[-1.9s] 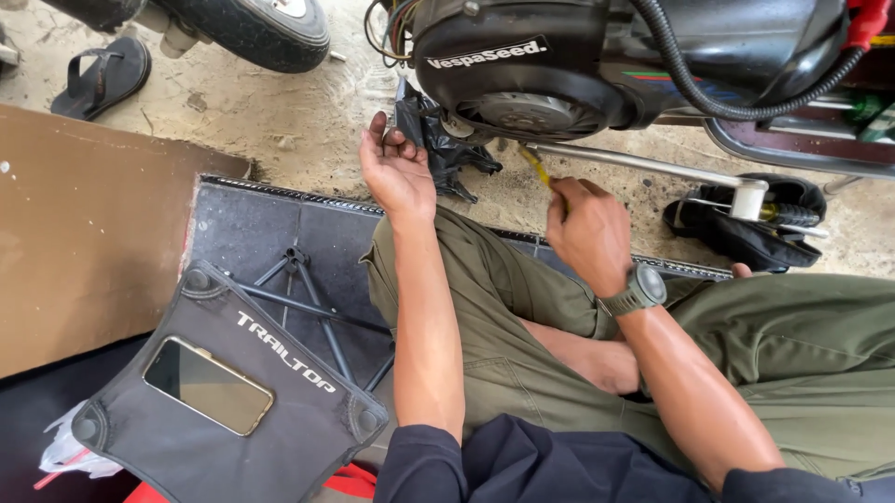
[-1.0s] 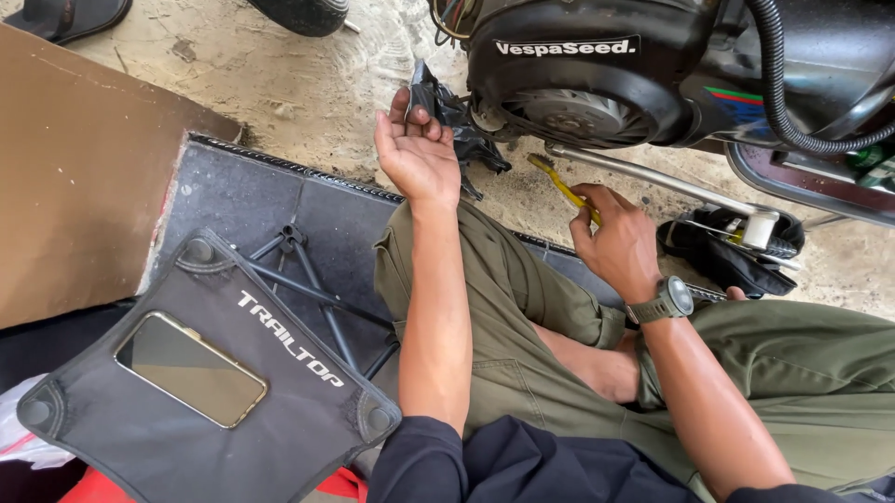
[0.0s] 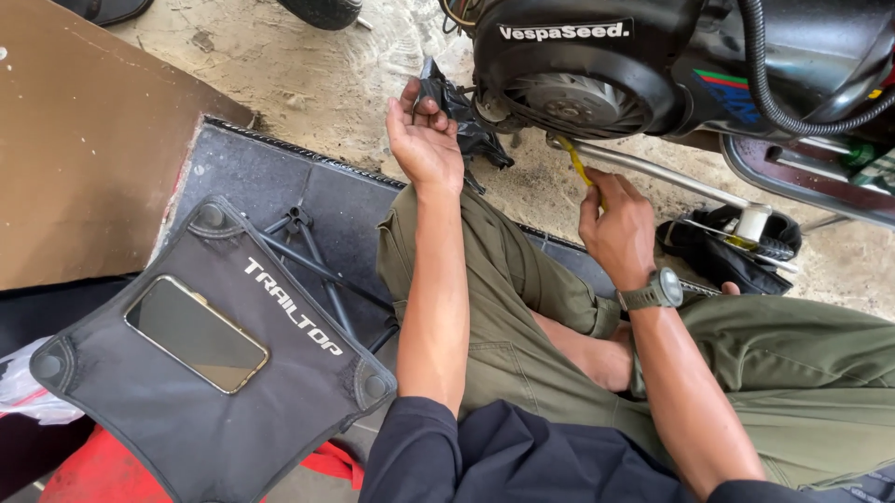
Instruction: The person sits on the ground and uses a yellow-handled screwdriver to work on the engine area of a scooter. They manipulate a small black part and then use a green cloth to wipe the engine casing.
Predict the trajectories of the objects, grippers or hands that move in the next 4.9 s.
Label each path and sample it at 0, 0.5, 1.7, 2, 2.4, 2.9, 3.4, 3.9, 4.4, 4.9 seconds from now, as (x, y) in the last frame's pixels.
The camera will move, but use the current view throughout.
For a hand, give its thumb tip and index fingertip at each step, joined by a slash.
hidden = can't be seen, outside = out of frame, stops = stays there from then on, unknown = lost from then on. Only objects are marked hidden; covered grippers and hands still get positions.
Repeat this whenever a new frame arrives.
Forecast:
yellow-handled brush tool: (579, 165) (676, 158) (685, 155) (691, 155) (692, 156) (701, 159) (671, 152) (698, 159) (658, 158) (693, 162)
right hand: (590, 192)/(581, 173) (688, 165)/(688, 159) (719, 162)/(717, 160) (718, 161)/(714, 159) (704, 157)/(701, 157) (712, 160)/(707, 160) (689, 159)/(685, 159) (707, 161)/(700, 161) (677, 169)/(672, 166) (705, 171)/(701, 169)

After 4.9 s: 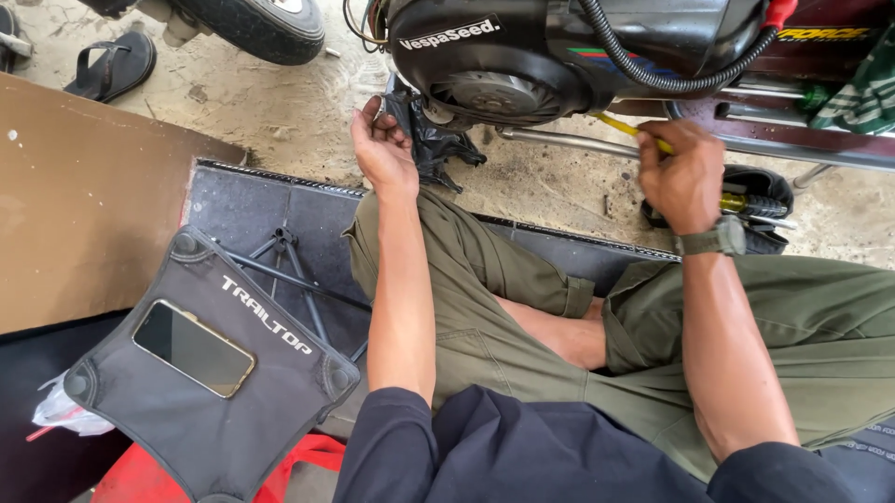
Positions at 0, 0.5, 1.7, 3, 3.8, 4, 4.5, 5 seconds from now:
yellow-handled brush tool: (629, 130) (637, 125) (642, 126) (617, 133) (609, 134) (630, 131) (606, 131) (589, 134)
right hand: (644, 137)/(638, 136) (659, 131)/(656, 133) (659, 128)/(659, 132) (642, 135)/(640, 137) (640, 136)/(639, 139) (646, 132)/(646, 137) (629, 134)/(629, 138) (609, 136)/(607, 139)

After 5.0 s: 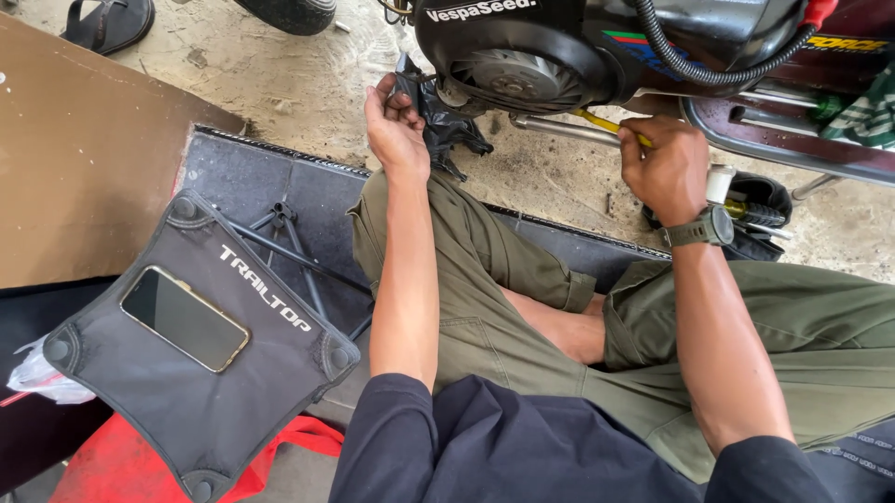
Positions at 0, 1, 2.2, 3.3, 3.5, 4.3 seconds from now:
yellow-handled brush tool: (608, 126) (608, 123) (618, 161) (521, 163) (525, 157) (496, 137)
right hand: (628, 129)/(625, 132) (621, 132)/(617, 135) (634, 174)/(631, 162) (553, 184)/(534, 166) (545, 175)/(531, 162) (495, 157)/(498, 153)

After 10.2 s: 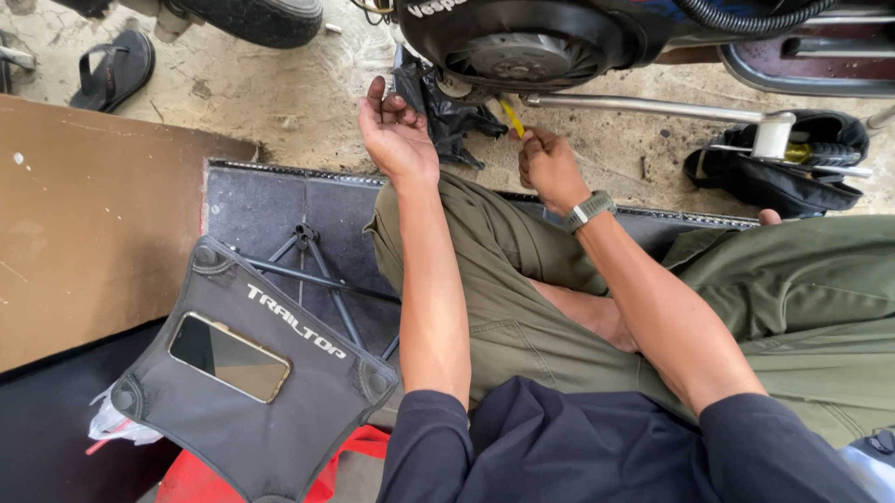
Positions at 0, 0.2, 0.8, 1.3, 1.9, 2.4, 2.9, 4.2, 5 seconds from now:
yellow-handled brush tool: (513, 120) (508, 131) (496, 127) (499, 122) (493, 124) (496, 116) (510, 127) (513, 124) (493, 117)
right hand: (522, 136)/(504, 140) (518, 142)/(501, 146) (507, 149)/(489, 147) (507, 144)/(512, 147) (494, 152)/(511, 147) (497, 135)/(514, 135) (512, 138)/(505, 142) (535, 150)/(527, 135) (519, 137)/(515, 130)

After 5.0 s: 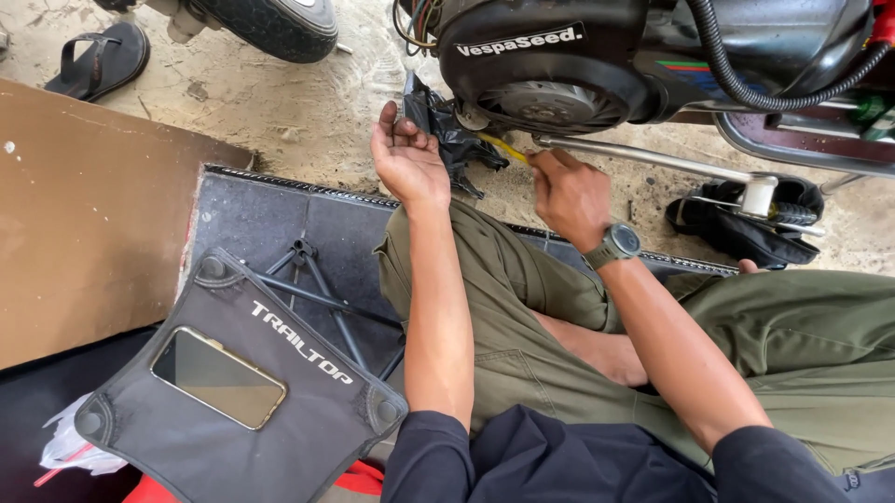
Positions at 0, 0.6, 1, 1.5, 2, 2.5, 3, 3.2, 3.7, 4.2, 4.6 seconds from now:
yellow-handled brush tool: (510, 151) (513, 152) (510, 155) (527, 157) (511, 156) (529, 154) (535, 161) (533, 157) (534, 172) (531, 168) (512, 157)
right hand: (535, 172)/(530, 165) (539, 167)/(529, 167) (533, 171)/(526, 170) (548, 174)/(543, 171) (535, 170)/(530, 167) (543, 172)/(538, 169) (554, 185)/(552, 179) (552, 184)/(551, 180) (551, 192)/(550, 184) (546, 189)/(547, 186) (532, 179)/(527, 175)

